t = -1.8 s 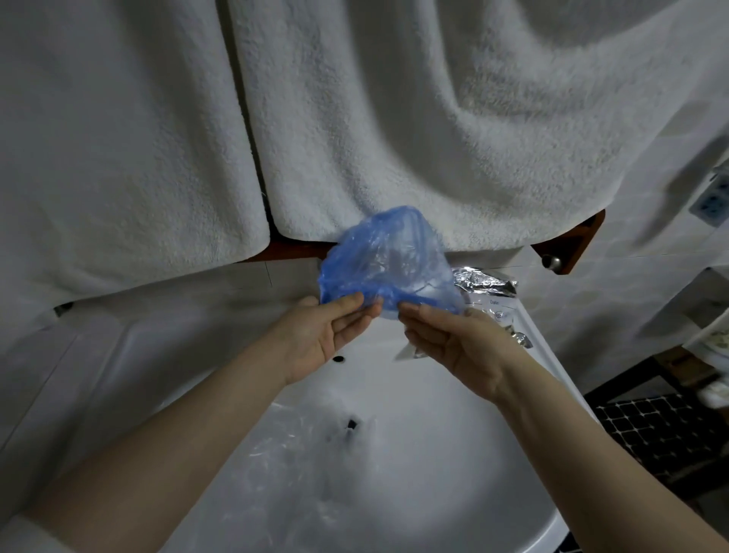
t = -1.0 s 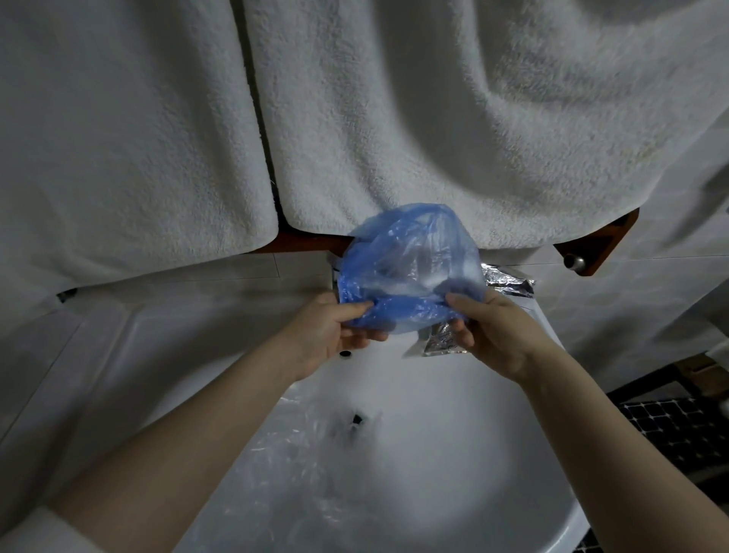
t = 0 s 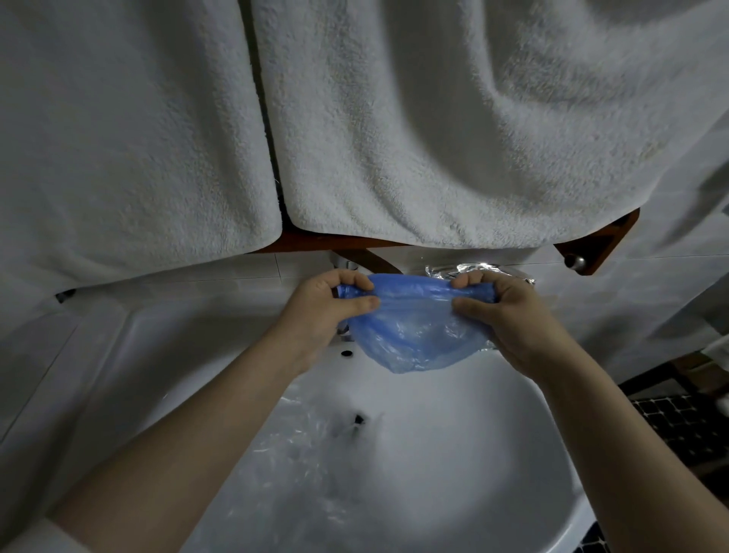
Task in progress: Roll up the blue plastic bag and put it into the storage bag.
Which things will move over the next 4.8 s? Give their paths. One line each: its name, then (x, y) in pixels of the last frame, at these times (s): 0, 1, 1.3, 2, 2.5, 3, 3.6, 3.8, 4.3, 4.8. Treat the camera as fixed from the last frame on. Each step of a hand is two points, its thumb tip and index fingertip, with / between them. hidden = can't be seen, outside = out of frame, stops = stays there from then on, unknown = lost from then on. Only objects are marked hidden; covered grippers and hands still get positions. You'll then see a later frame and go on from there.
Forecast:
blue plastic bag: (417, 319) (397, 341) (390, 338) (399, 339) (387, 361) (393, 334) (392, 347) (394, 343) (392, 348) (382, 344)
left hand: (377, 302)/(373, 290) (381, 301)/(381, 292) (352, 302)/(364, 301) (363, 313)/(372, 306) (375, 327)/(373, 321) (333, 309)/(356, 314) (361, 329)/(367, 324) (362, 326)/(365, 329) (361, 328)/(376, 324) (373, 349)/(373, 328)
right hand: (447, 304)/(451, 290) (396, 285)/(409, 303) (413, 281)/(430, 306) (416, 321)/(424, 319) (380, 308)/(411, 331) (411, 300)/(420, 303) (411, 339)/(427, 338) (424, 320)/(437, 330) (415, 320)/(415, 324) (404, 352)/(407, 339)

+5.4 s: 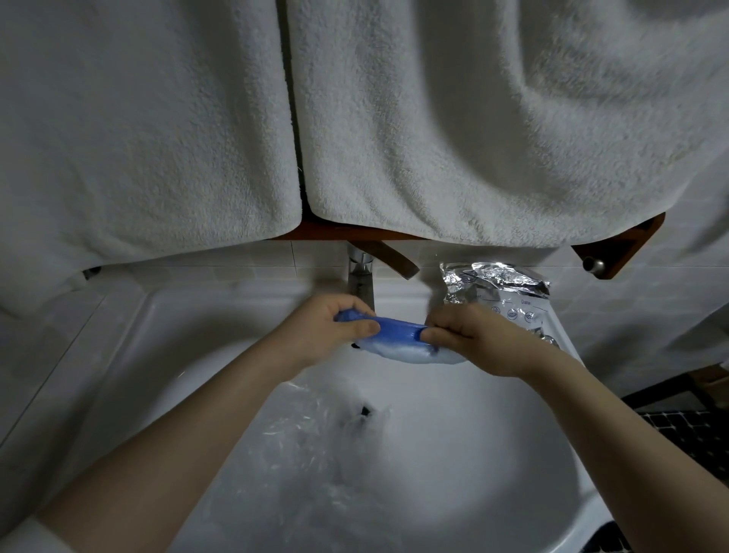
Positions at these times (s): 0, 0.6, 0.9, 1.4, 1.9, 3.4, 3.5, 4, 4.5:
blue plastic bag: (399, 339) (398, 325) (396, 323) (372, 299) (363, 281) (372, 265) (373, 268) (369, 273) (390, 265)
left hand: (379, 321)/(380, 321) (396, 318)/(380, 317) (390, 327)/(389, 311) (353, 282)/(355, 256) (380, 287)/(404, 297) (380, 279)/(394, 272) (382, 280)/(396, 274) (375, 280)/(397, 279) (381, 297)/(395, 288)
right hand: (419, 329)/(440, 348) (398, 339)/(424, 341) (403, 349)/(436, 349) (415, 331)/(429, 359) (383, 318)/(388, 353) (381, 318)/(392, 314) (384, 313)/(406, 301) (387, 329)/(392, 302) (391, 302)/(390, 312)

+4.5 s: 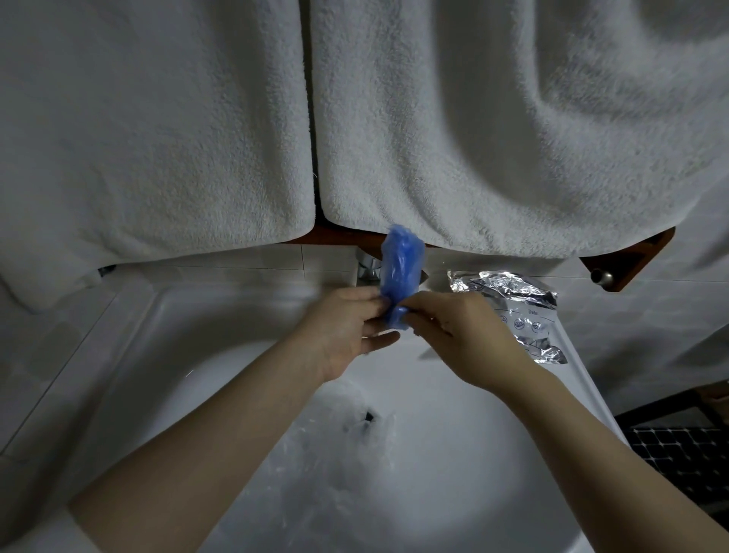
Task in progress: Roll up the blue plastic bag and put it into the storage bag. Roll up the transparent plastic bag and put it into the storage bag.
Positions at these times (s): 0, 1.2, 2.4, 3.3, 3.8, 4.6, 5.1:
blue plastic bag: (401, 271) (388, 292) (448, 352) (505, 308) (520, 302) (511, 315) (497, 295)
silver foil storage bag: (513, 312) (513, 312) (513, 312) (513, 312) (504, 318) (509, 344) (517, 330)
left hand: (391, 302)/(405, 294) (389, 289)/(408, 296) (437, 346)/(442, 360) (486, 296)/(484, 292) (461, 289)/(458, 293) (484, 294)/(480, 296) (474, 281)/(479, 282)
right hand: (403, 308)/(400, 318) (400, 327)/(395, 319) (422, 290)/(448, 327) (509, 304)/(513, 304) (522, 299)/(517, 301) (523, 304)/(521, 311) (512, 306)/(507, 309)

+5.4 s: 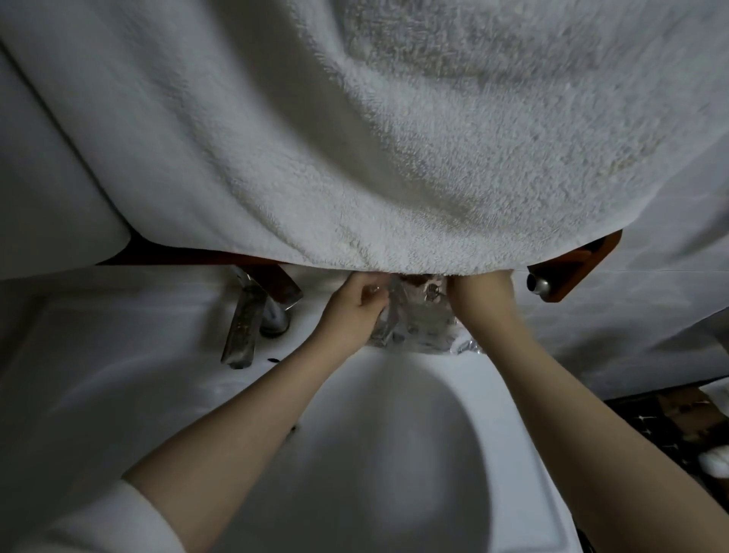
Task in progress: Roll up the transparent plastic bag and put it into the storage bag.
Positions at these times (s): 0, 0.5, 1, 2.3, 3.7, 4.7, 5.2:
silver foil storage bag: (421, 317) (331, 356) (104, 473) stops
transparent plastic bag: hidden hidden (225, 442) (93, 420) (116, 364) (75, 373) (184, 353)
left hand: (382, 289)/(392, 281) (279, 393)/(291, 381) (202, 418)/(192, 426) (64, 373)/(49, 374) outside/(23, 319) (115, 330)/(119, 331) (155, 334)/(174, 351)
right hand: (465, 281)/(458, 293) (400, 334)/(393, 324) (292, 419)/(289, 418) (144, 429)/(173, 434) (225, 350)/(230, 342) (90, 372)/(138, 312) (220, 437)/(146, 384)

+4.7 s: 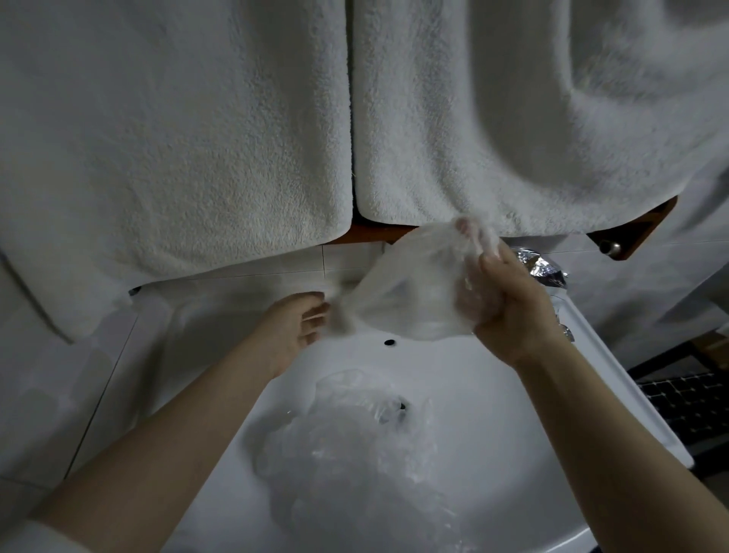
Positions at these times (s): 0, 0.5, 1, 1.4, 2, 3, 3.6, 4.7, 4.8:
transparent plastic bag: (419, 283) (414, 297) (433, 292) (443, 277) (458, 254) (433, 243) (453, 336) (435, 332) (428, 331)
left hand: (325, 299)/(331, 298) (399, 282)/(414, 293) (409, 252)/(428, 254) (417, 283)/(428, 282) (424, 291)/(438, 273) (388, 283)/(396, 283) (418, 265)/(407, 309) (410, 303)/(417, 292) (399, 302)/(405, 292)
right hand: (475, 261)/(458, 239) (434, 365)/(385, 324) (478, 289)/(456, 294) (461, 288)/(458, 296) (516, 289)/(478, 273) (473, 285)/(469, 268) (471, 282)/(500, 309) (422, 314)/(434, 294) (422, 307)/(429, 297)

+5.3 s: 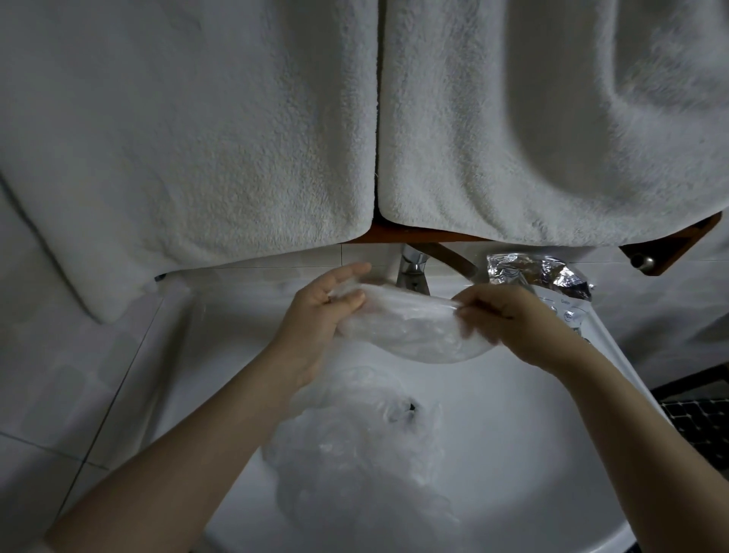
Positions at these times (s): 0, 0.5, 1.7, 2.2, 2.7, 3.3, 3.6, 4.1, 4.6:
transparent plastic bag: (412, 324) (421, 321) (435, 323) (428, 324) (427, 340) (454, 323) (464, 323) (490, 310) (500, 301)
left hand: (365, 294)/(378, 269) (400, 309)/(409, 290) (393, 296)/(411, 294) (415, 321)/(415, 300) (415, 323)/(419, 324) (400, 297)/(428, 298) (443, 291)/(422, 306) (469, 312)/(479, 289) (476, 295)/(475, 294)
right hand: (456, 309)/(450, 316) (425, 294)/(431, 301) (477, 312)/(463, 315) (441, 299)/(440, 302) (434, 331)/(437, 322) (497, 326)/(510, 337) (495, 316)/(491, 321) (509, 316)/(522, 313) (533, 306)/(545, 324)

